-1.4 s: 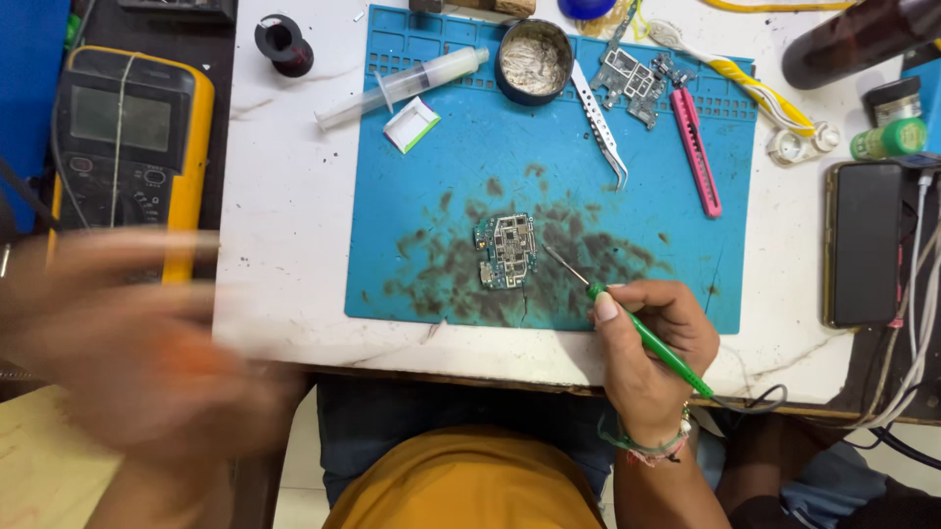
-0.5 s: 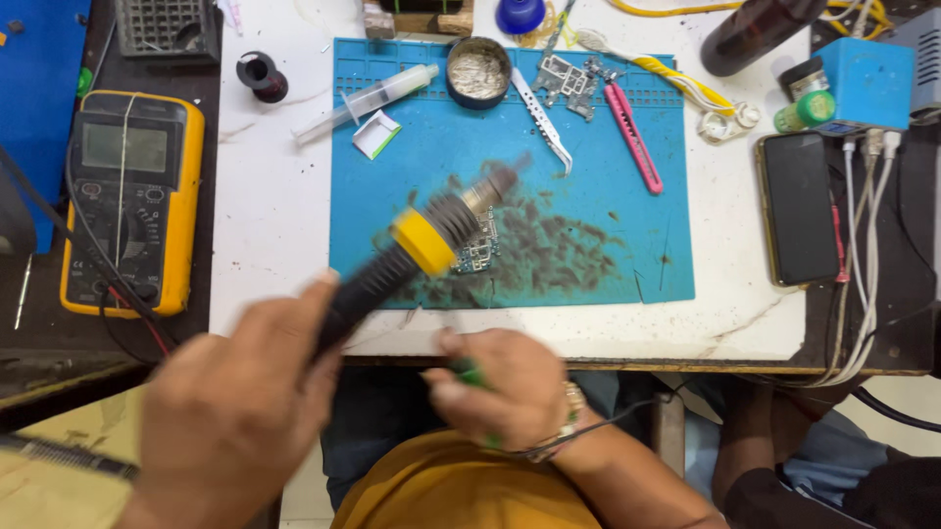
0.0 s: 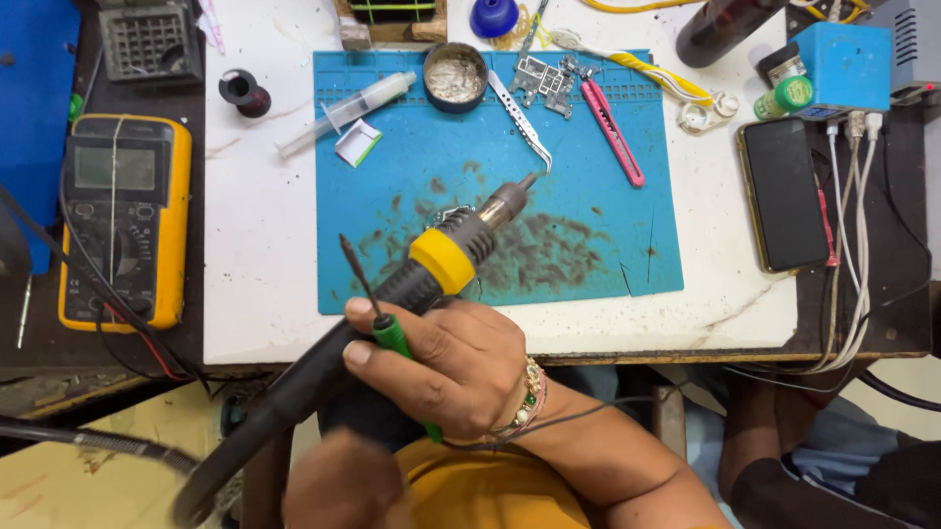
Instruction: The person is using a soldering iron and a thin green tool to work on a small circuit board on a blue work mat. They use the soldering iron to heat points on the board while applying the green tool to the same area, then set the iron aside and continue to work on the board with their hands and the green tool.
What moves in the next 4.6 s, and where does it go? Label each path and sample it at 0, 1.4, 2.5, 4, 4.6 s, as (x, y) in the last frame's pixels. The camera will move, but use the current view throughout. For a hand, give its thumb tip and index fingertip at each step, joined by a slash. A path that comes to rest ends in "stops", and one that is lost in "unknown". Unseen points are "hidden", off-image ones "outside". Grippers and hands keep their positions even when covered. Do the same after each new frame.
green-handled soldering iron: (391, 336) (557, 300) stops
black hot-air gun with yellow collar: (375, 320) (338, 93) (368, 135) hidden hidden
left hand: (384, 435)/(362, 375) (402, 69)/(393, 119) (380, 72)/(372, 124) (17, 333)/(35, 339) (71, 361)/(80, 364)
right hand: (394, 360)/(357, 348) (537, 293)/(538, 279) (543, 288)/(543, 271) (550, 297)/(555, 274) (553, 297)/(558, 273)

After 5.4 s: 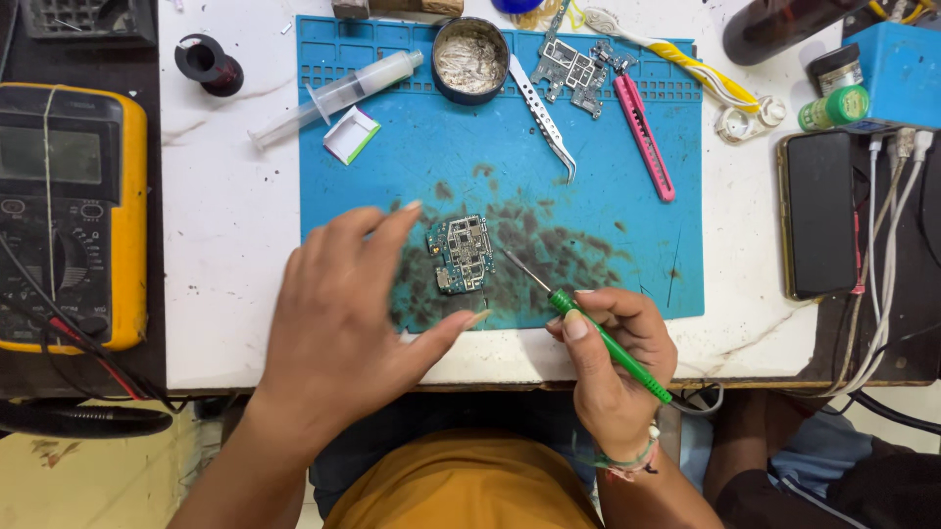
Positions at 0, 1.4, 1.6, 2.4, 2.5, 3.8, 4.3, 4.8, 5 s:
green-handled soldering iron: (585, 320) (577, 306) (580, 307) (583, 309) (584, 309) (573, 303) (586, 305) stops
left hand: (452, 324)/(407, 226) (456, 290)/(451, 201) (456, 290)/(451, 202) (455, 289)/(452, 202) (456, 289)/(452, 202) (447, 289)/(445, 204) (456, 288)/(451, 204) stops
right hand: (573, 320)/(584, 300) (557, 301)/(569, 287) (559, 302)/(570, 288) (562, 303)/(574, 290) (562, 302)/(574, 290) (558, 299)/(568, 287) (567, 298)/(577, 286) stops

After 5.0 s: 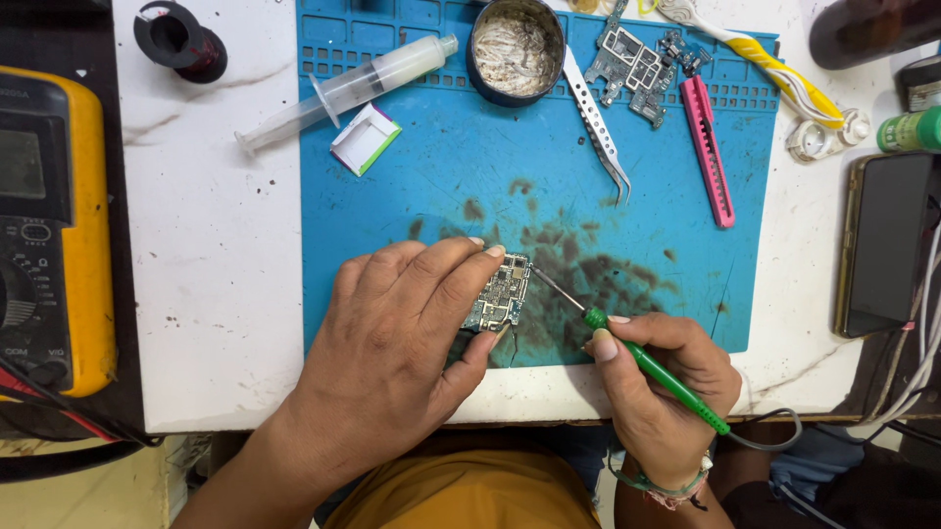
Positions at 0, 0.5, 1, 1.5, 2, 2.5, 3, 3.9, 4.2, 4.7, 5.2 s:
green-handled soldering iron: (628, 347) (630, 347) (625, 346) (626, 345) (655, 357) (635, 371) (628, 379) (628, 371) (639, 370) (629, 378) (624, 378)
left hand: (492, 342)/(496, 250) (493, 344)/(494, 251) (492, 343)/(494, 252) (492, 343)/(494, 252) (491, 340)/(494, 249) (494, 340)/(497, 248) (493, 347)/(495, 256) (495, 344)/(496, 251) (494, 344)/(497, 252) (499, 343)/(496, 250) (495, 347)/(499, 285)
right hand: (607, 335)/(622, 321) (608, 336)/(622, 322) (606, 335)/(619, 322) (609, 337)/(620, 323) (646, 337)/(657, 329) (607, 348)/(624, 346) (602, 354)/(617, 349) (599, 350)/(615, 345) (621, 344)/(634, 342) (605, 352)/(622, 351) (598, 351)/(615, 350)

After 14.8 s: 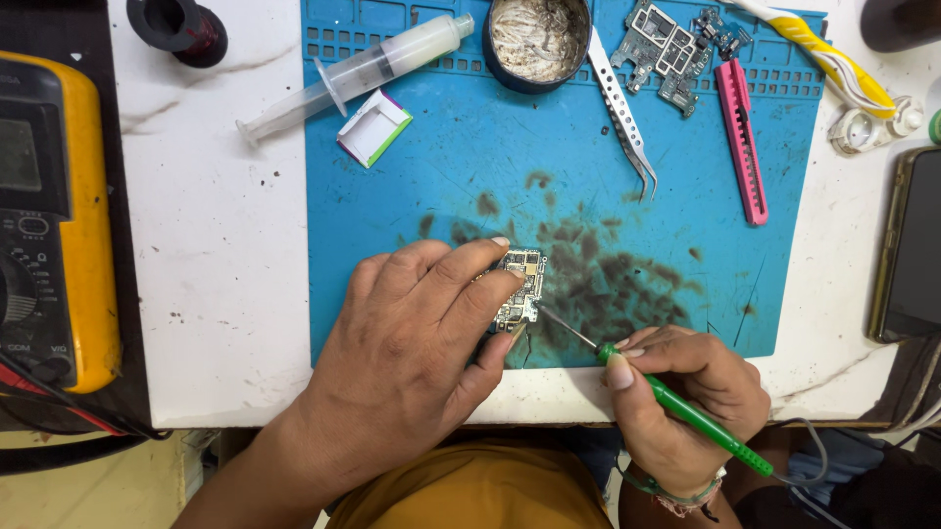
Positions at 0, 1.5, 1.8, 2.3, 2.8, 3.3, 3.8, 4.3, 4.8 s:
green-handled soldering iron: (651, 386) (695, 375) (748, 380) (722, 383) (734, 374) (731, 373) (601, 402) stops
small circuit board: (513, 289) (513, 290) (512, 295) (535, 314) (547, 343) (518, 330) (522, 321) stops
left hand: (507, 345)/(513, 271) (509, 343)/(515, 273) (496, 364)/(518, 279) (511, 391)/(520, 308) (515, 420)/(561, 330) (557, 396)/(495, 272) (512, 388)/(468, 322) (510, 382)/(472, 325) (508, 378)/(474, 323)
right hand: (625, 349)/(640, 362) (685, 356)/(710, 330) (739, 380)/(809, 321) (728, 375)/(738, 350) (722, 381)/(740, 358) (730, 378)/(727, 351) (579, 370)/(594, 359) stops

